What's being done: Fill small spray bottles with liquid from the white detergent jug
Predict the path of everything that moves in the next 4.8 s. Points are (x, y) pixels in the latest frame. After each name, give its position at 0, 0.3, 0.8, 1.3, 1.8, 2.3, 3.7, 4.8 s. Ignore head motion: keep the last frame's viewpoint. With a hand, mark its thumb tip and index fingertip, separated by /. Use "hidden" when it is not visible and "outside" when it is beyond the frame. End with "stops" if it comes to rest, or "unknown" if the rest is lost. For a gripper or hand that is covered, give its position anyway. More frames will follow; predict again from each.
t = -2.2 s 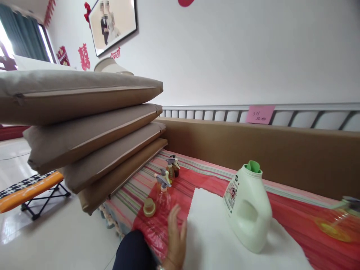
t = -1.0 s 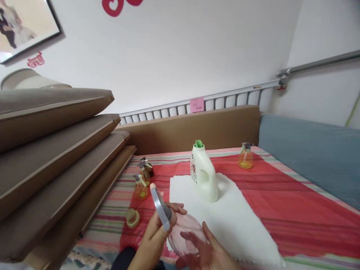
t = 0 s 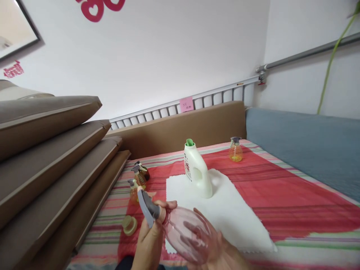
pink translucent spray bottle: (190, 235) (189, 235) (189, 242) (189, 240) (200, 229) (194, 215) (194, 217) (194, 213)
gray and pink trigger spray head: (149, 208) (147, 206) (148, 207) (150, 205) (113, 204) (161, 209) (182, 200) (183, 204)
white detergent jug with green spout: (197, 170) (197, 170) (197, 170) (197, 170) (197, 170) (197, 170) (197, 170) (207, 175)
left hand: (158, 216)/(165, 208) (156, 214)/(163, 206) (160, 220)/(166, 204) (161, 208)/(161, 202) (132, 197)/(117, 188) (170, 203)/(160, 192) (192, 204)/(188, 201) (195, 205)/(191, 204)
right hand: (214, 232)/(194, 215) (214, 230)/(192, 216) (210, 232)/(188, 226) (204, 234)/(191, 219) (216, 229)/(207, 218) (211, 223)/(201, 204) (192, 225)/(191, 199) (208, 171)/(211, 172)

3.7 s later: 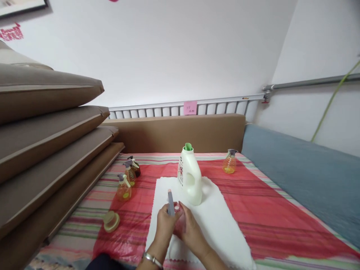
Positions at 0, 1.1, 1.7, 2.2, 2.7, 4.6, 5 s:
gray and pink trigger spray head: (171, 203) (171, 208) (172, 209) (174, 209) stops
white detergent jug with green spout: (190, 175) (200, 182) (227, 235) (219, 235) (217, 233) stops
left hand: (181, 210)/(177, 205) (183, 211)/(179, 209) (182, 216)/(180, 212) (183, 219)/(182, 212) stops
right hand: (176, 230)/(179, 203) (202, 178)/(204, 180) (246, 238)/(247, 235) (233, 228)/(233, 221) (231, 222)/(233, 216) (226, 218)/(229, 210) (226, 218)/(229, 210)

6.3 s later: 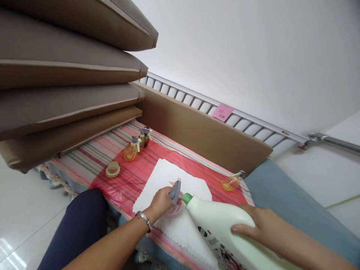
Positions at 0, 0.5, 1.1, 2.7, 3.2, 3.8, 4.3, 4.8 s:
pink translucent spray bottle: (177, 207) (176, 208) (176, 208) (176, 204) (178, 200) (178, 200) (179, 203) (180, 202)
gray and pink trigger spray head: (175, 191) (175, 191) (175, 191) (174, 189) (174, 188) (173, 188) (172, 186) (188, 145)
white detergent jug with green spout: (227, 232) (228, 233) (229, 234) (226, 231) (209, 174) (199, 169) stops
left hand: (181, 202)/(180, 195) (182, 202)/(180, 195) (181, 202)/(181, 195) (182, 198)/(180, 195) (183, 197)/(180, 193) (184, 196)/(180, 188) (185, 196)/(176, 186) (202, 158)/(189, 133)
right hand: (232, 222)/(233, 217) (233, 223)/(234, 217) (233, 224)/(235, 220) (241, 228)/(241, 229) (218, 176)/(220, 182) (207, 177)/(210, 177) (194, 204)/(195, 193) (174, 214)/(181, 192)

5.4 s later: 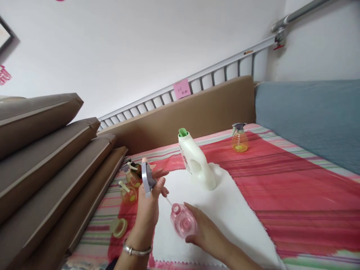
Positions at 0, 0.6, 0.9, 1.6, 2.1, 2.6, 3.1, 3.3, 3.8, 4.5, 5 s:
pink translucent spray bottle: (184, 221) (185, 223) (186, 220) (185, 219) (181, 229) (174, 229) (172, 226) (173, 226) (173, 224) (171, 228) (173, 227)
gray and pink trigger spray head: (147, 178) (168, 201) (171, 199) (170, 197) (172, 199) (177, 200) stops
left hand: (163, 177)/(157, 165) (180, 203)/(172, 187) (185, 204)/(185, 200) (182, 211)/(179, 199) (182, 212)/(182, 206) (185, 215)/(182, 209) (186, 217)/(182, 210) (186, 216)/(183, 211) (184, 217)/(180, 204) (180, 218)/(176, 202) (181, 218)/(180, 208)
right hand: (188, 239)/(184, 204) (188, 237)/(184, 203) (184, 235)/(179, 200) (181, 235)/(177, 202) (177, 213)/(171, 204) (174, 211)/(175, 202) stops

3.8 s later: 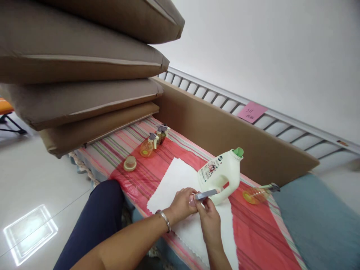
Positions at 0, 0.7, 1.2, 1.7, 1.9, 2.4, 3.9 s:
left hand: (198, 206)/(200, 195) (198, 205)/(201, 192) (195, 204)/(199, 197) (196, 204)/(198, 197) (197, 204)/(198, 197) (197, 205)/(199, 196) (195, 204)/(195, 188)

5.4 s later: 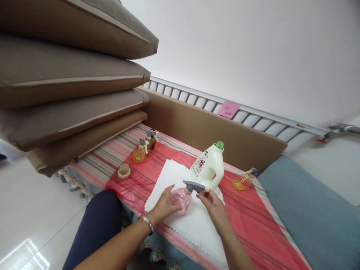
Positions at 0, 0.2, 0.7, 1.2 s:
pink translucent spray bottle: (181, 200) (181, 201) (183, 194) (218, 206)
gray and pink trigger spray head: (194, 187) (192, 186) (182, 168) (233, 183)
left hand: (181, 207)/(175, 185) (185, 199)/(182, 186) (190, 180)/(187, 175) (244, 205)/(240, 199)
right hand: (199, 193)/(198, 189) (195, 190)/(195, 189) (197, 201)/(197, 190) (209, 224)/(216, 184)

